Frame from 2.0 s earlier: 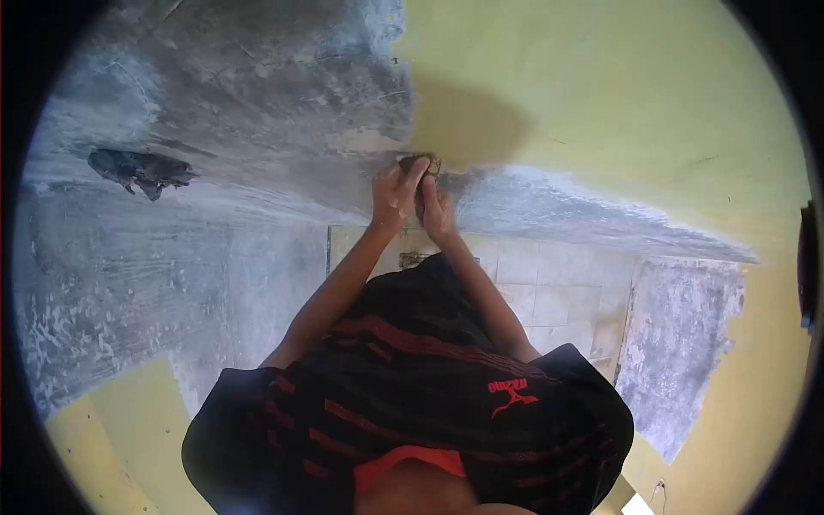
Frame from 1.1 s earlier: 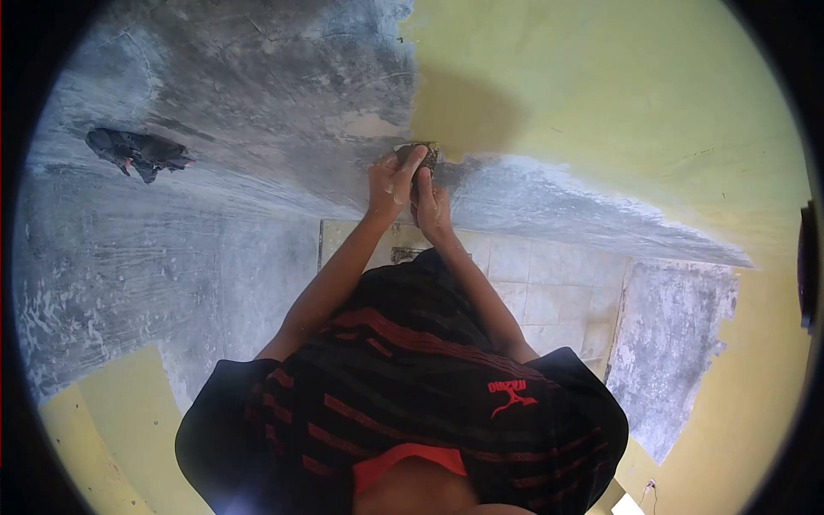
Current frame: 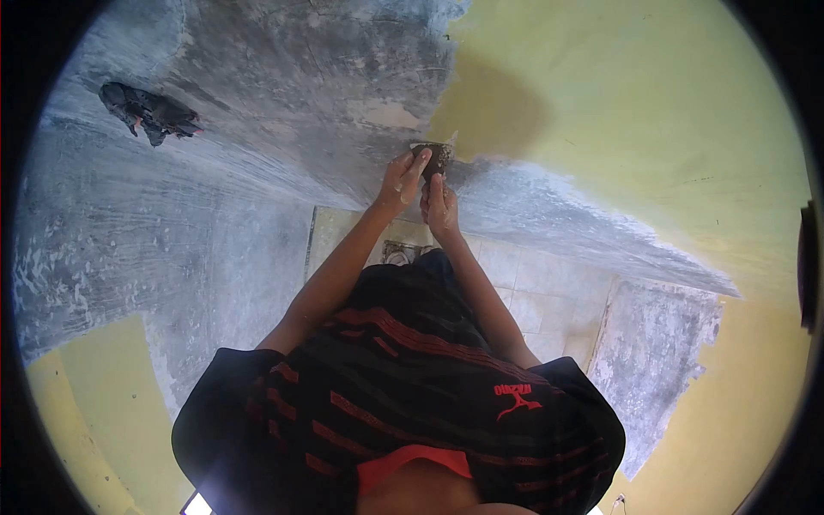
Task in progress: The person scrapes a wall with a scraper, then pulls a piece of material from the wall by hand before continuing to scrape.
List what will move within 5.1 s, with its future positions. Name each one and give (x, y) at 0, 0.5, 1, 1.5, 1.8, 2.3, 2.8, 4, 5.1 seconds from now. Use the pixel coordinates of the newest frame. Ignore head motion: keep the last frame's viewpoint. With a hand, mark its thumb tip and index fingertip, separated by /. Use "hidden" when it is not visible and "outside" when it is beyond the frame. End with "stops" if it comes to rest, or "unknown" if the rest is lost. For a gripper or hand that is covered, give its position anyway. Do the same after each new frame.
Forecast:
right hand: (438, 174)/(427, 198) (433, 171)/(423, 194) (435, 168)/(423, 193) (430, 163)/(422, 189) (431, 172)/(419, 194) (432, 177)/(422, 199) (432, 178)/(421, 202) (432, 170)/(426, 193) (422, 168)/(416, 190)

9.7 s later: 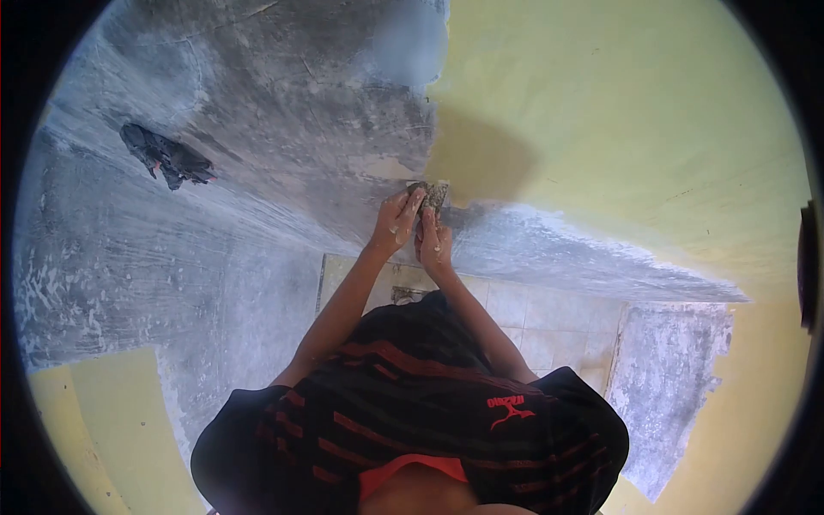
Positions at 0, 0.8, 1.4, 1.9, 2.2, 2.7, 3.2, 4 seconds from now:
left hand: (418, 194)/(416, 207) (421, 197)/(426, 211) (420, 195)/(428, 203) (421, 193)/(431, 199) (418, 193)/(429, 199) (415, 194)/(428, 199) (421, 197)/(442, 204) (416, 210)/(421, 209)
right hand: (430, 209)/(424, 235) (432, 215)/(425, 240) (430, 216)/(424, 238) (431, 216)/(428, 232) (430, 212)/(427, 233) (430, 216)/(432, 235) (441, 221)/(446, 235) (446, 221)/(453, 222)

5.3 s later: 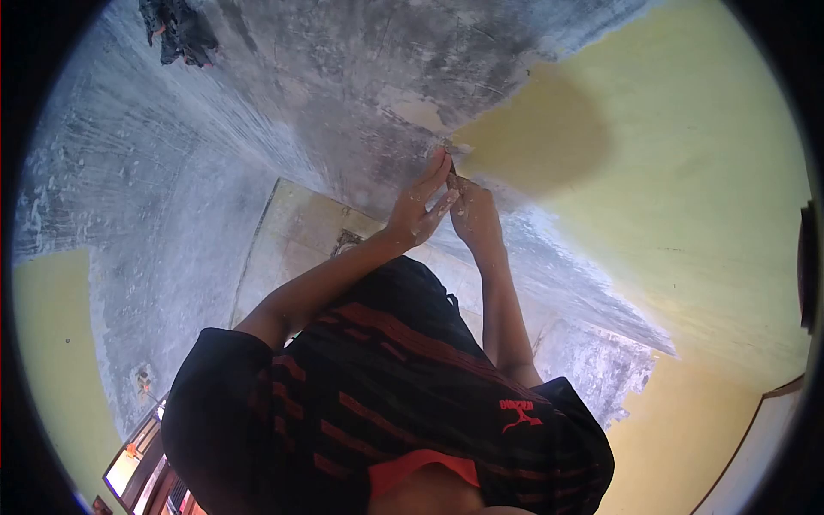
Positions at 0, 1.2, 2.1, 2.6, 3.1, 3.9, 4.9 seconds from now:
metal paint scraper: (452, 169) (479, 186) (467, 176) (462, 171) (455, 155) (462, 145) (454, 151)
left hand: (459, 198)/(452, 159) (475, 209)/(471, 165) (472, 203)/(469, 165) (469, 220)/(468, 169) (466, 213)/(462, 156) (473, 211)/(468, 151) (469, 216)/(458, 159)
right hand: (452, 183)/(449, 181) (478, 192)/(475, 197) (461, 193)/(458, 186) (441, 182)/(428, 186) (419, 165)/(408, 162) (449, 155)/(443, 139) (446, 160)/(439, 147)

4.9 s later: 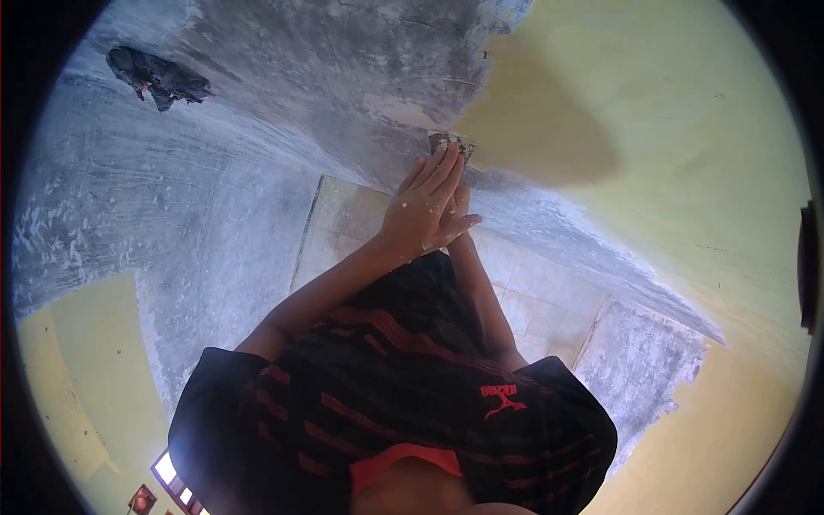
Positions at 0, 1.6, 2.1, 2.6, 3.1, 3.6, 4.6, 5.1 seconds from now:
metal paint scraper: (455, 149) (461, 153) (459, 142) (462, 150) (463, 134) (458, 148) (468, 132) (449, 145)
left hand: (476, 219)/(458, 159) (475, 220)/(460, 158) (477, 214)/(458, 147) (473, 220)/(464, 159) (480, 216)/(470, 149) (465, 222)/(460, 159) (470, 211)/(473, 145) (449, 217)/(449, 156)
right hand: (448, 160)/(442, 145) (447, 164)/(439, 152) (435, 162)/(436, 145) (418, 175)/(422, 156) (415, 160)/(422, 142) (412, 169)/(422, 149) (411, 176)/(425, 155) (412, 177)/(424, 153)

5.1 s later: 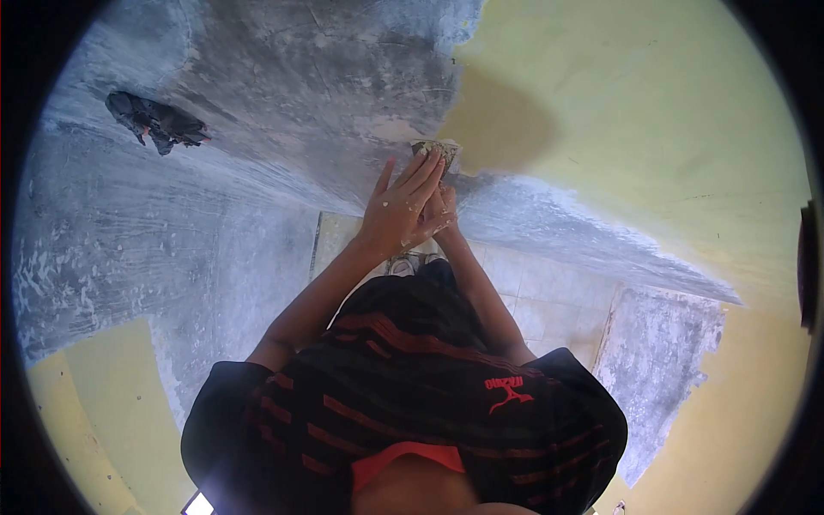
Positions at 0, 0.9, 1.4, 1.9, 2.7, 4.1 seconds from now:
metal paint scraper: (438, 154) (422, 148) (421, 154) (422, 152) (418, 141) (425, 129)
left hand: (449, 220)/(439, 163) (450, 214)/(427, 153) (449, 219)/(427, 157) (445, 218)/(426, 157) (451, 210)/(430, 145) (468, 209)/(438, 138)
right hand: (408, 191)/(416, 167) (398, 182)/(403, 157) (407, 189)/(405, 170) (404, 183)/(404, 162) (392, 174)/(396, 158) (402, 161)/(403, 157)

